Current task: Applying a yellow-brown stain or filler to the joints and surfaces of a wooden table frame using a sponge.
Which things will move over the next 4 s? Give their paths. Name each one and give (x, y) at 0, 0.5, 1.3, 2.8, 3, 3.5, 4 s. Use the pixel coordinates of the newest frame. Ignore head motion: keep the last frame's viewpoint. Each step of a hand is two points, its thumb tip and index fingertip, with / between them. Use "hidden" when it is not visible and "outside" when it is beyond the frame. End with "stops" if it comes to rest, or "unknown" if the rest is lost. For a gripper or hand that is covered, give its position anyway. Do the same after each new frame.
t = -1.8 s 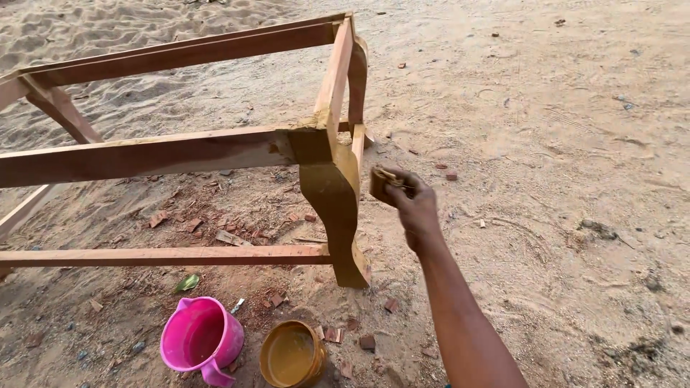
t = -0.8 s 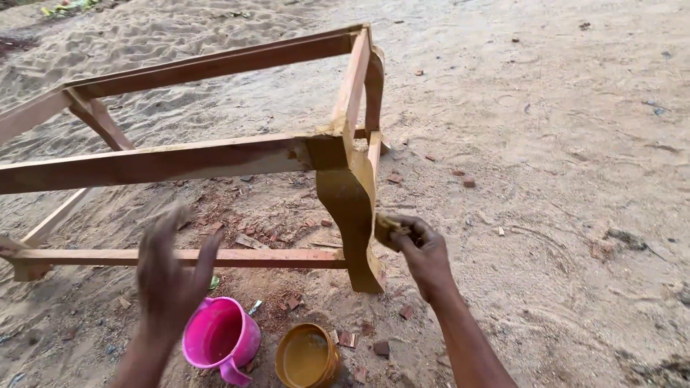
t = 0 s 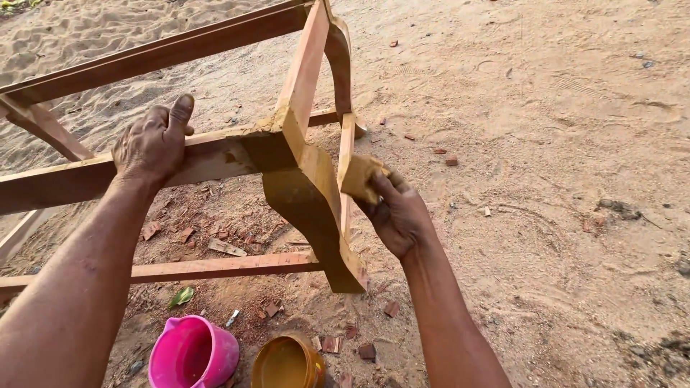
stain-soaked yellow-brown sponge: (362, 178) (327, 151) (367, 249) (360, 183) (348, 200) (352, 187) (363, 200)
right hand: (378, 171)/(370, 166) (338, 139)/(340, 145) (366, 245)/(373, 243) (364, 187)/(359, 172) (350, 204)/(345, 196) (357, 195)/(355, 182) (367, 207)/(367, 194)

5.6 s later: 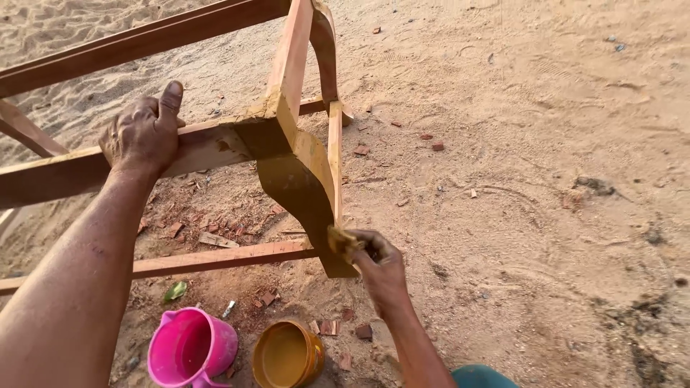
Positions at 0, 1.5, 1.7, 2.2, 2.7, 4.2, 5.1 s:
stain-soaked yellow-brown sponge: (343, 242) (280, 339) (286, 336) (276, 360) (271, 366) (365, 202) (351, 212)
left hand: (172, 87)/(165, 116) (181, 177)/(176, 191) (180, 199)/(176, 211) unknown
right hand: (351, 242)/(349, 231) (293, 334)/(285, 332) (299, 335)/(293, 328) (290, 355)/(283, 352) (288, 365)/(280, 356) (372, 210)/(368, 199) (354, 218)/(349, 207)

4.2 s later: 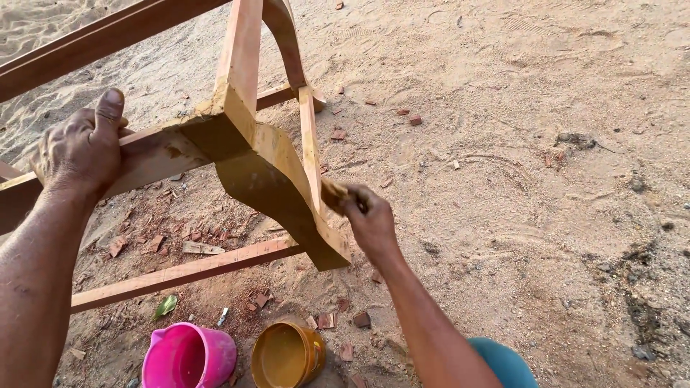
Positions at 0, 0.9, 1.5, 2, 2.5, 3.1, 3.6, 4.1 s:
stain-soaked yellow-brown sponge: (334, 195) (319, 209) (324, 230) (323, 219) (323, 211) (324, 224) (339, 214) (338, 227)
right hand: (343, 202)/(337, 192) (322, 215)/(317, 203) (328, 232)/(322, 223) (328, 226)/(322, 217) (325, 217)/(321, 208) (328, 230)/(324, 224) (342, 214)/(342, 209) (336, 232)/(342, 229)

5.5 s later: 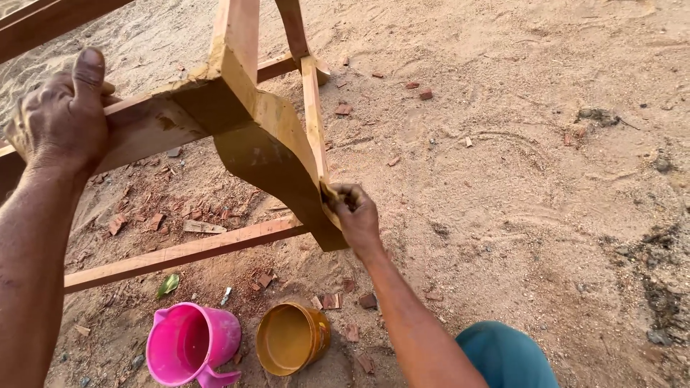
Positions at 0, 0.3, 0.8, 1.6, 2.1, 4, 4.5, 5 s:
stain-soaked yellow-brown sponge: (330, 195) (345, 199) (345, 199) (331, 211) (336, 208) (266, 357) (262, 345) (278, 337)
left hand: (90, 60)/(102, 104) (93, 58)/(105, 104) (86, 60)/(107, 105) (86, 58)/(101, 101) (90, 59)/(104, 99) (107, 180)/(108, 195) unknown
right hand: (331, 202)/(329, 194) (349, 204)/(347, 197) (347, 205)/(349, 196) (337, 216)/(332, 209) (336, 212)/(333, 208) (273, 343)/(266, 347) (276, 348)/(271, 343) (288, 340)/(291, 321)

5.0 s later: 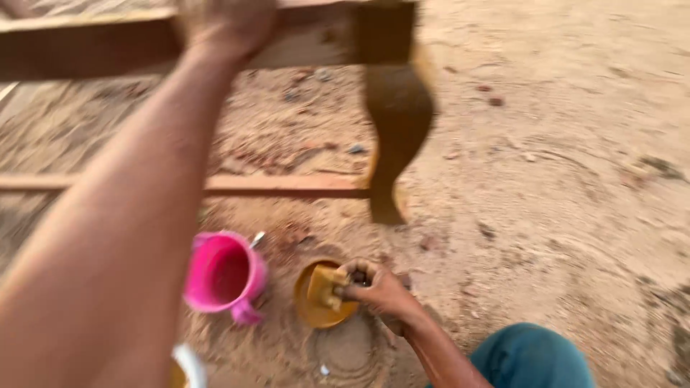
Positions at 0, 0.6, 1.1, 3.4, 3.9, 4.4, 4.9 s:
stain-soaked yellow-brown sponge: (327, 288) (396, 179) (410, 187) (410, 210) (423, 199) (400, 222) (394, 202)
left hand: outside/(244, 1) outside/(233, 20) outside/(235, 19) unknown
right hand: (337, 293)/(339, 277) (403, 184)/(399, 174) (409, 187)/(403, 184) (413, 213)/(412, 204) (420, 205)/(420, 196) (408, 219)/(402, 214) (400, 210)/(396, 202)

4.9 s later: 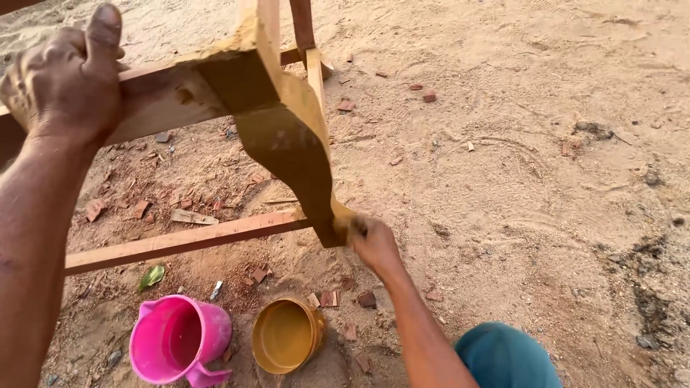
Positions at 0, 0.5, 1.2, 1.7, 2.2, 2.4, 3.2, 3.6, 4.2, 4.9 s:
stain-soaked yellow-brown sponge: (345, 225) (351, 208) (361, 223) (343, 160) (324, 38) (293, 48) (334, 208) (359, 190) (335, 200) (362, 245)
left hand: (101, 17)/(106, 68) (103, 21)/(108, 65) (115, 30)/(115, 74) (107, 17)/(103, 65) (101, 14)/(97, 55) (100, 14)/(100, 59) (88, 14)/(84, 56) (94, 17)/(89, 56) (102, 26)/(94, 78) unknown
right hand: (352, 232)/(349, 224) (351, 211)/(347, 210) (357, 224)/(359, 228) (343, 151)/(337, 155) (335, 48)/(330, 25) (314, 58)/(296, 43) (337, 209)/(331, 206) (361, 196)/(357, 201) (345, 198)/(336, 201) (375, 242)/(357, 246)

